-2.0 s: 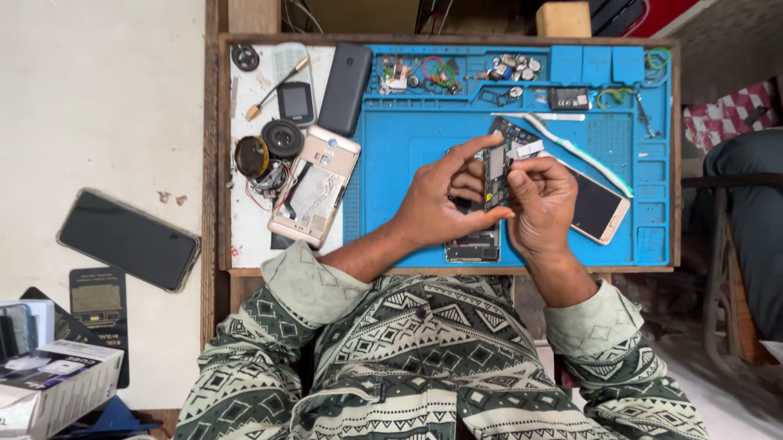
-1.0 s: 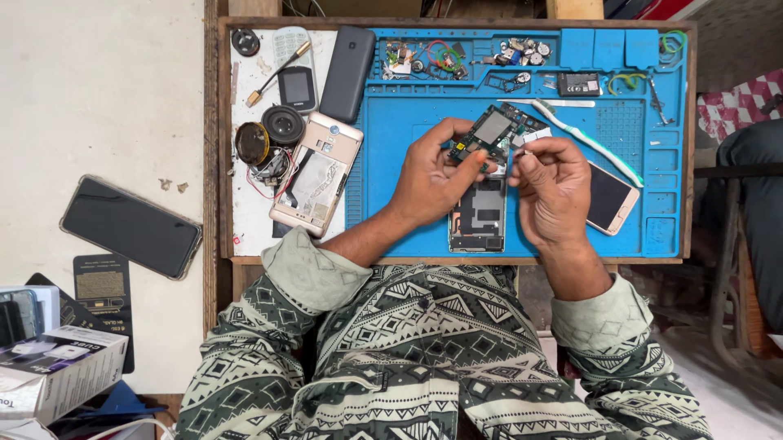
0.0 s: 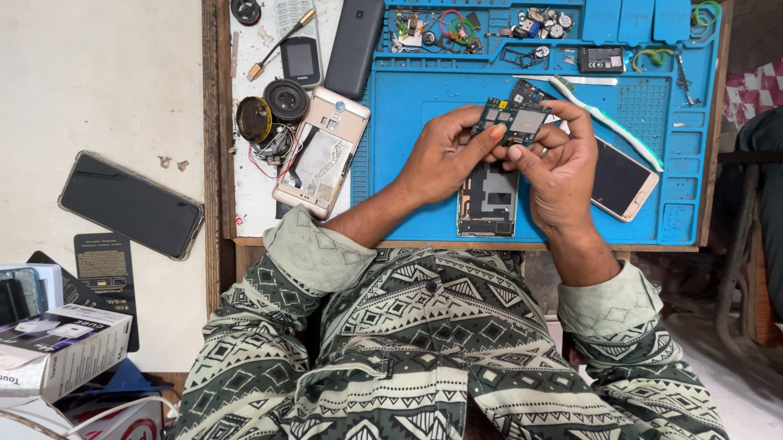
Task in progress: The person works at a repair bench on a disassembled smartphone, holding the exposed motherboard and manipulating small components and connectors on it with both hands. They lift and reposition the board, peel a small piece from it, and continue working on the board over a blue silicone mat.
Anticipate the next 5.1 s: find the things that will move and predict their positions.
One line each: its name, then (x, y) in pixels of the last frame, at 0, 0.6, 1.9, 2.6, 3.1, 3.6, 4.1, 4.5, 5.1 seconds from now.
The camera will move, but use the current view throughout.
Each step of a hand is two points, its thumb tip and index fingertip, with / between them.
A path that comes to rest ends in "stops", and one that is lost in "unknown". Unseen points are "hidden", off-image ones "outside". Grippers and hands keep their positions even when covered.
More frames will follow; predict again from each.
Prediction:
green smartphone motherboard: (513, 123) (518, 129) (533, 133) (530, 126) (532, 130) (530, 132) (522, 122) (522, 125) (513, 119)
left hand: (499, 132)/(511, 126) (503, 142)/(510, 142) (504, 154)/(511, 132) (501, 143)/(507, 124) (505, 147)/(506, 136) (506, 155)/(502, 151) (501, 142)/(499, 140) (503, 145)/(501, 140) (498, 134)/(492, 133)
right hand: (512, 146)/(544, 103) (515, 148)/(527, 128) (523, 147)/(525, 138) (520, 147)/(525, 129) (522, 142)/(533, 129) (525, 146)/(554, 106) (538, 144)/(543, 100) (527, 145)/(539, 108) (533, 144)/(555, 88)

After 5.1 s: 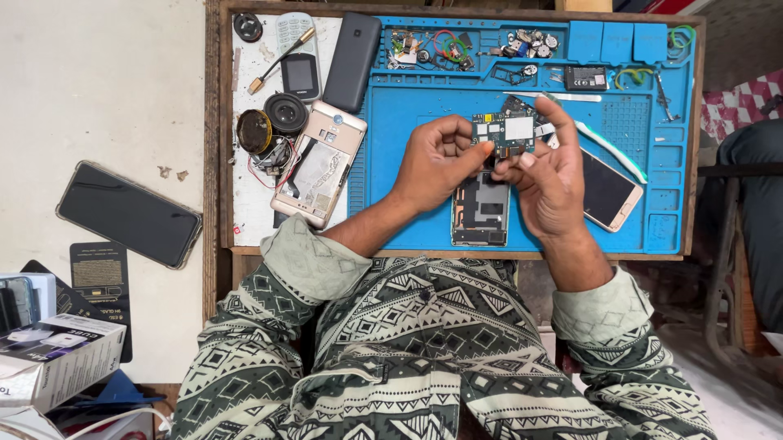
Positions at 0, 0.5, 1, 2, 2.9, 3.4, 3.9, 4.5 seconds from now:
green smartphone motherboard: (503, 132) (503, 130) (500, 161) (489, 164) (485, 166) (497, 138) (453, 82) (458, 87)
left hand: (488, 146)/(483, 145) (488, 144)/(488, 119) (504, 166)/(508, 160) (500, 177)/(508, 152) (497, 175)/(505, 157) (487, 144)/(487, 119) (440, 82)/(437, 67) (446, 88)/(443, 70)
right hand: (522, 156)/(542, 103) (521, 153)/(546, 110) (533, 145)/(539, 127) (516, 163)/(535, 161) (523, 163)/(538, 174) (535, 156)/(559, 129) (491, 143)/(489, 121) (475, 140)/(474, 121)

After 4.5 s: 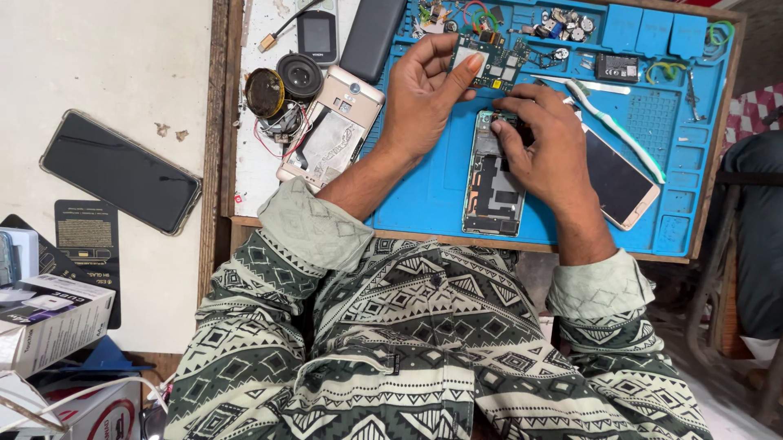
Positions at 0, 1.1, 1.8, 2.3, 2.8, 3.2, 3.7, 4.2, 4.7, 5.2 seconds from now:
green smartphone motherboard: (487, 65) (490, 72) (494, 74) (498, 121) (507, 125) (510, 124) (509, 125) (512, 125) stops
left hand: (475, 64)/(473, 45) (480, 69)/(479, 51) (486, 72)/(483, 53) (505, 115)/(513, 99) (510, 122)/(512, 110) (512, 121)/(516, 103) (512, 120)/(516, 100) (514, 123)/(519, 100) (517, 123)/(521, 100) (521, 126)/(526, 103)
right hand: (498, 124)/(499, 104) (479, 131)/(492, 107) (558, 107)/(555, 104) (557, 108)/(563, 93) (536, 114)/(544, 106) (533, 115)/(546, 106) (535, 112)/(543, 107) (535, 108)/(556, 93) stops

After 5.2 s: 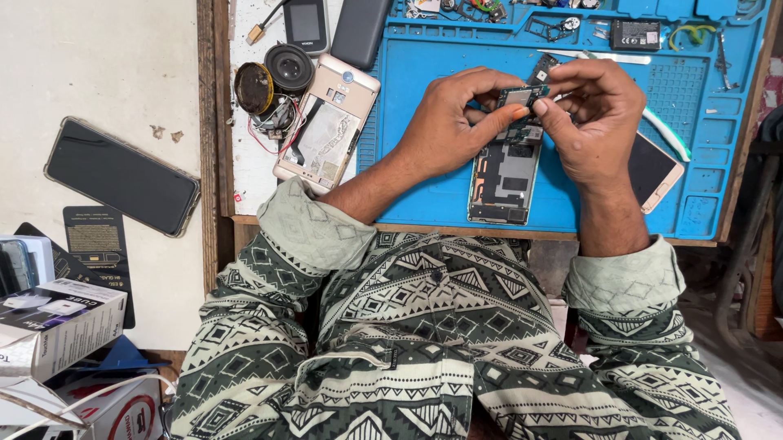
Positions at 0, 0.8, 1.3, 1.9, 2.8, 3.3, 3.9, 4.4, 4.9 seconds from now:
green smartphone motherboard: (519, 112) (520, 115) (526, 116) (531, 116) (539, 117) (539, 122) (539, 119) (535, 121) (527, 110)
left hand: (521, 112)/(527, 88) (520, 117)/(524, 89) (527, 129)/(533, 98) (532, 135)/(537, 98) (531, 142)/(548, 101) (532, 154)/(550, 103) (533, 151)/(549, 106) (526, 144)/(542, 113) (521, 128)/(533, 98)
right hand: (535, 99)/(554, 77) (535, 102)/(546, 81) (541, 108)/(546, 91) (545, 111)/(549, 90) (550, 112)/(557, 100) (552, 111)/(554, 96) (548, 117)/(552, 99) (544, 121)/(549, 107) (535, 104)/(535, 90)

